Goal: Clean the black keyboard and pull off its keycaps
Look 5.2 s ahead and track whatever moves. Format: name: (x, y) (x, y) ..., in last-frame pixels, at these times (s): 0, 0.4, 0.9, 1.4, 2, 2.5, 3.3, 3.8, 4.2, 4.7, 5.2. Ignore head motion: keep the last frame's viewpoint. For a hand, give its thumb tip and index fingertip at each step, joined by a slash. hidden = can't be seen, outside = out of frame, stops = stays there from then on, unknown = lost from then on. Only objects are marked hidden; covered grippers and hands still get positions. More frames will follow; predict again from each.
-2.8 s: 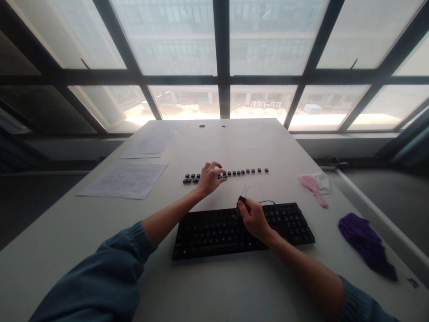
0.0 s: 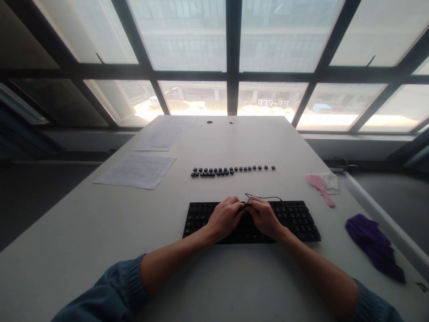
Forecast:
black wire keycap puller: (249, 204) (253, 198) (255, 194) (255, 193) (255, 193) (255, 193) (254, 193) (255, 193) (260, 191) (255, 197) (251, 202)
left hand: (245, 211)/(244, 212) (246, 209)/(247, 208) (247, 210)/(250, 207) (240, 181)/(241, 180) (237, 174)/(237, 174) (232, 169)/(233, 170) (236, 174)/(237, 173) (231, 167)/(230, 166) (245, 204)/(248, 201) (250, 216)/(250, 207) (249, 215)/(249, 210)
right hand: (247, 206)/(246, 213) (251, 200)/(251, 209) (252, 197)/(251, 206) (252, 195)/(251, 204) (252, 196)/(251, 203) (251, 196)/(250, 204) (252, 196)/(250, 204) (252, 196)/(251, 204) (257, 193)/(255, 200) (253, 200)/(255, 208) (250, 203)/(252, 211)

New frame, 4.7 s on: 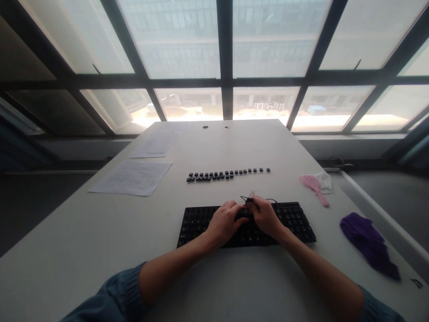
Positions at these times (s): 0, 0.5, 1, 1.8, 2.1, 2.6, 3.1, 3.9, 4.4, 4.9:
black wire keycap puller: (250, 200) (246, 205) (247, 206) (254, 199) (256, 196) (253, 197) (255, 196) (257, 195) stops
left hand: (246, 219)/(246, 210) (245, 219)/(245, 213) (244, 213)/(245, 215) (248, 212)/(249, 208) (247, 213)/(251, 210) (245, 210)/(253, 207) (243, 211)/(250, 209) (238, 175)/(239, 176) (237, 176)/(237, 177) (245, 198)/(248, 198)
right hand: (248, 203)/(250, 211) (245, 206)/(247, 214) (247, 207)/(248, 215) (251, 201)/(253, 209) (252, 198)/(252, 207) (250, 200)/(251, 208) (251, 198)/(252, 208) (254, 197)/(251, 206) (253, 197)/(251, 206) (256, 197)/(255, 204)

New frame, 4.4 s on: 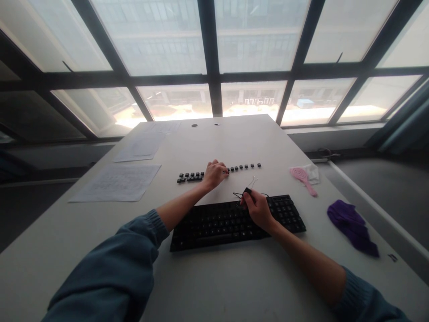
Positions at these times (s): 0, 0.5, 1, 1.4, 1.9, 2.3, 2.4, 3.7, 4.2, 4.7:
black wire keycap puller: (247, 191) (249, 190) (247, 195) (244, 199) (246, 201) (246, 200) (246, 199) (251, 190) stops
left hand: (228, 174)/(228, 175) (236, 195)/(240, 195) (239, 204)/(244, 205) (238, 207)/(243, 209) (241, 209)/(243, 212) (242, 206)/(244, 209) (242, 206)/(244, 208) (243, 206)/(247, 203) (233, 170)/(234, 170) (232, 173)/(233, 175)
right hand: (244, 193)/(242, 202) (247, 193)/(246, 200) (245, 198)/(248, 206) (243, 202)/(246, 210) (244, 204)/(246, 211) (244, 202)/(247, 211) (245, 201)/(247, 210) (249, 192)/(249, 201) stops

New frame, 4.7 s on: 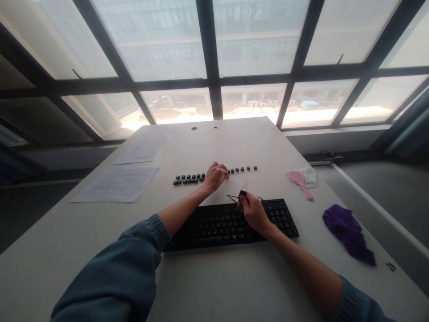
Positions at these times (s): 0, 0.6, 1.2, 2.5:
black wire keycap puller: (242, 194) (244, 193) (263, 187) (262, 189)
left hand: (229, 176)/(229, 177) (225, 172)/(227, 172) (247, 216)/(246, 208) (247, 211)/(247, 212)
right hand: (241, 196)/(240, 205) (242, 194)/(240, 204) (261, 186)/(255, 194) (259, 188)/(254, 197)

